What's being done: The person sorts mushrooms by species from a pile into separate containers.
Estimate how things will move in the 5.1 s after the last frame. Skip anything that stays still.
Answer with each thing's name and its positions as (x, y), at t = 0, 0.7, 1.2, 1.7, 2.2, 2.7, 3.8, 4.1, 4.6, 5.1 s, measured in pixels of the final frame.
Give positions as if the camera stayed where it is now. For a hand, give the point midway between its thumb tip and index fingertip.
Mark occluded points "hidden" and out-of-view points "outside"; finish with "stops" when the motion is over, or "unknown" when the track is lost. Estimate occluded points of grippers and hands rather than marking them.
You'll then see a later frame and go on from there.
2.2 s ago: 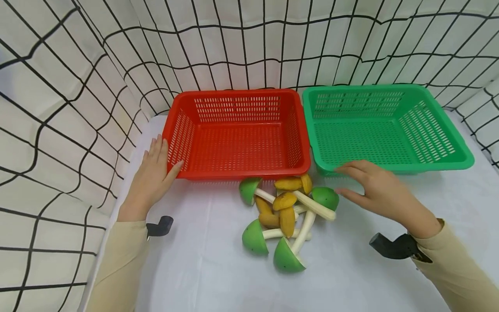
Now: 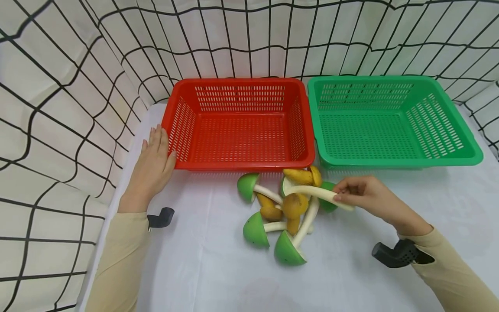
green-capped toy mushroom with white stem: (308, 191) (307, 197) (308, 198) (309, 196) (311, 186) (310, 179) (291, 154) (284, 149) (270, 145) (261, 138)
right hand: (324, 198) (325, 205) (329, 207) (331, 203) (337, 197) (335, 189) (315, 165) (306, 159) (292, 154) (281, 146)

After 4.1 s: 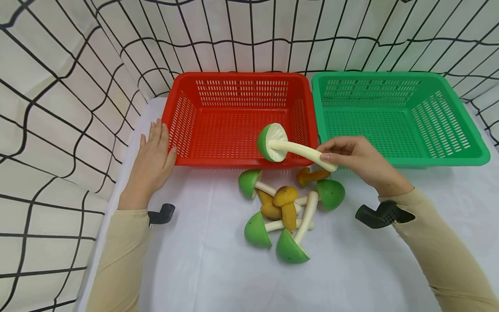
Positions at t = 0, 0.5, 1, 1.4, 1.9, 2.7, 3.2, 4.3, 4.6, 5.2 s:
green-capped toy mushroom with white stem: (286, 146) (272, 142) (263, 135) (252, 131) (242, 132) (238, 142) (240, 144) (245, 148) stops
right hand: (308, 156) (293, 151) (283, 143) (271, 140) (257, 138) (245, 144) (251, 144) (278, 138) (301, 155) (338, 178)

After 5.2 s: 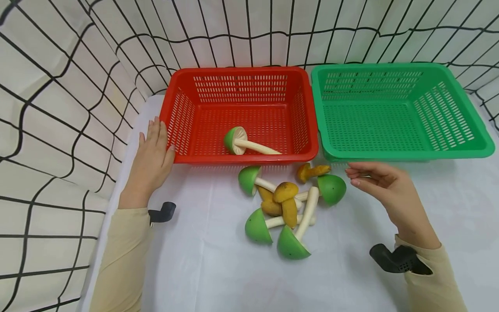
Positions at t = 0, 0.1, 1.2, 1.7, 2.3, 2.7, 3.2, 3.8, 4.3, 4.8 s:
green-capped toy mushroom with white stem: (326, 191) (326, 191) (326, 191) (329, 191) (329, 191) (333, 189) (342, 184) (354, 185) (360, 186) (375, 185)
right hand: (340, 174) (344, 178) (324, 185) (322, 186) (320, 186) (324, 185) (336, 182) (351, 184) (360, 187) (375, 184)

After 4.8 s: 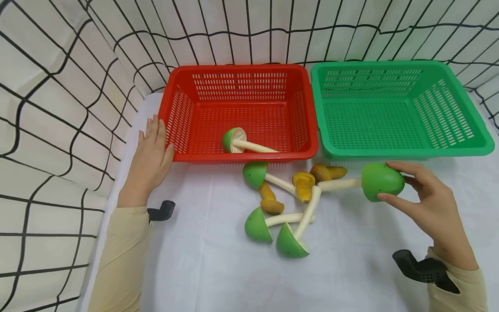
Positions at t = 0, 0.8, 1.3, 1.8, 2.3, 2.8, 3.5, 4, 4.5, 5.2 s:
green-capped toy mushroom with white stem: (370, 183) (372, 166) (356, 151) (336, 138) (319, 132) (294, 129) (279, 127) (270, 130) (267, 138) (272, 141)
right hand: (374, 183) (379, 166) (364, 150) (342, 137) (325, 129) (299, 125) (284, 121) (272, 125) (267, 137) (268, 136)

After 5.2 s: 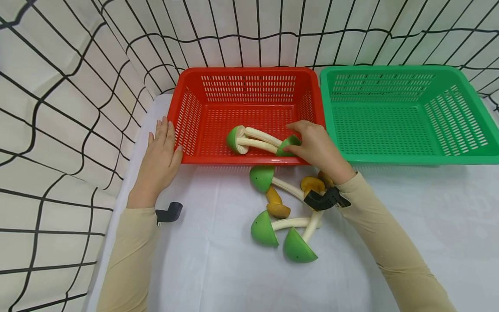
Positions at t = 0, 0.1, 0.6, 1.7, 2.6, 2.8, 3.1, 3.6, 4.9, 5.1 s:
right hand: (276, 139) (276, 139) (284, 145) (303, 184) (297, 225) (293, 230) (290, 235) (288, 242) (297, 241) (293, 244)

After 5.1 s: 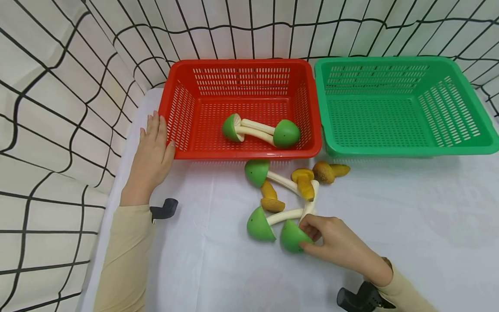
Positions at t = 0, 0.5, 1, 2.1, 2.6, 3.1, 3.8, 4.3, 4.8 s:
green-capped toy mushroom with white stem: (301, 228) (302, 228) (308, 221) (310, 209) (305, 187) (299, 165) (290, 128) (277, 120) (266, 124)
right hand: (289, 239) (289, 242) (299, 235) (312, 229) (311, 204) (307, 178) (296, 142) (282, 131) (266, 135)

